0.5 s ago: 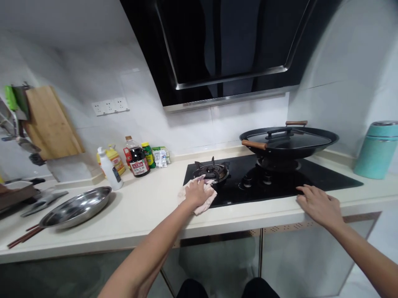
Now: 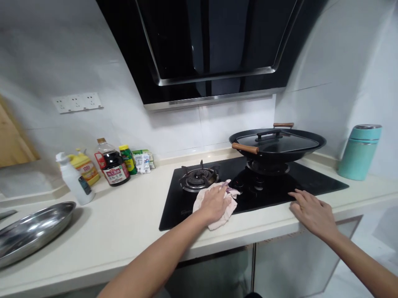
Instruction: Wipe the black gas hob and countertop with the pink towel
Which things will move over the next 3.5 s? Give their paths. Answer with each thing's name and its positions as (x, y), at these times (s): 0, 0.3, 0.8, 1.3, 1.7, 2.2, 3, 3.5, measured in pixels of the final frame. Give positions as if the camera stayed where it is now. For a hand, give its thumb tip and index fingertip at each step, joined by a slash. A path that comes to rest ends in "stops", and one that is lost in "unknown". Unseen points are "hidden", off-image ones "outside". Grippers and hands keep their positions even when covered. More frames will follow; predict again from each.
pink towel: (216, 204) (219, 195) (229, 177) (232, 174) (226, 181) (221, 198) (261, 205) (262, 203)
left hand: (230, 198)/(228, 184) (231, 184)/(229, 177) (242, 174)/(238, 163) (246, 172)/(242, 168) (234, 176)/(231, 172) (232, 192)/(228, 187) (287, 207)/(255, 173) (288, 206)/(259, 171)

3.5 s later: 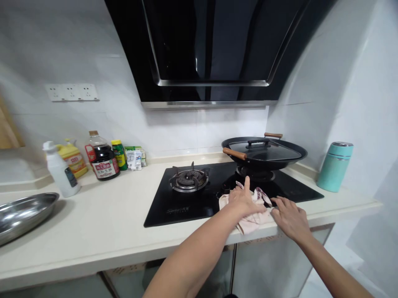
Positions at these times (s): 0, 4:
pink towel: (246, 207) (108, 204)
left hand: (269, 212)/(247, 177) (123, 192)/(118, 187)

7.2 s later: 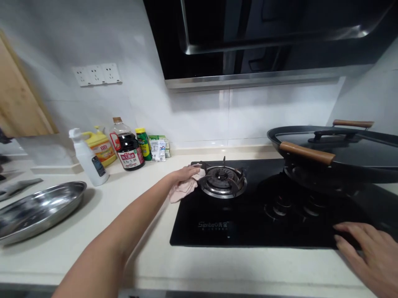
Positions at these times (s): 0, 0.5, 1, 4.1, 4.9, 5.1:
pink towel: (187, 184) (188, 185) (183, 210) (180, 275) (58, 279) (116, 271)
left hand: (199, 170)/(197, 169) (199, 178)/(197, 174) (198, 205)/(198, 196) outside/(183, 269) outside/(62, 268) (110, 297)/(113, 266)

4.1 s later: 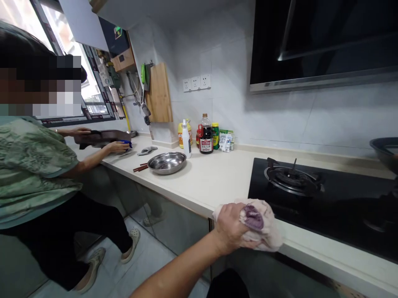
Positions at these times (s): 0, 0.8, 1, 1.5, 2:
pink towel: (252, 223) (180, 195) (207, 205) (330, 259) (357, 275)
left hand: (260, 245)/(253, 222) (181, 203)/(181, 191) (204, 216)/(205, 201) (338, 287)/(339, 262) outside/(372, 272)

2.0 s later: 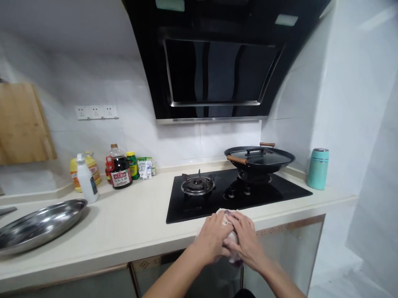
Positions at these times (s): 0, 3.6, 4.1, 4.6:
pink towel: (229, 233) (294, 188) (268, 190) (252, 200)
right hand: (226, 237)/(226, 218) (284, 181)/(290, 177) (265, 190)/(264, 183) (252, 203)/(252, 197)

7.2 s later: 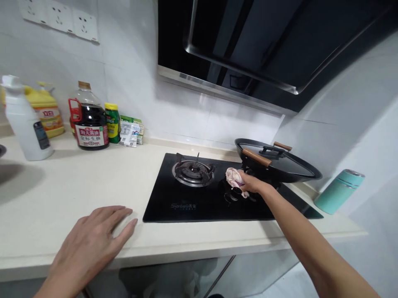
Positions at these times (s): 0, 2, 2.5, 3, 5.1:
pink towel: hidden hidden hidden (279, 210) (281, 222)
left hand: (133, 223)/(131, 215) (133, 220)/(128, 216) (131, 220)/(128, 216) (134, 219)/(130, 215) (130, 215)/(130, 215)

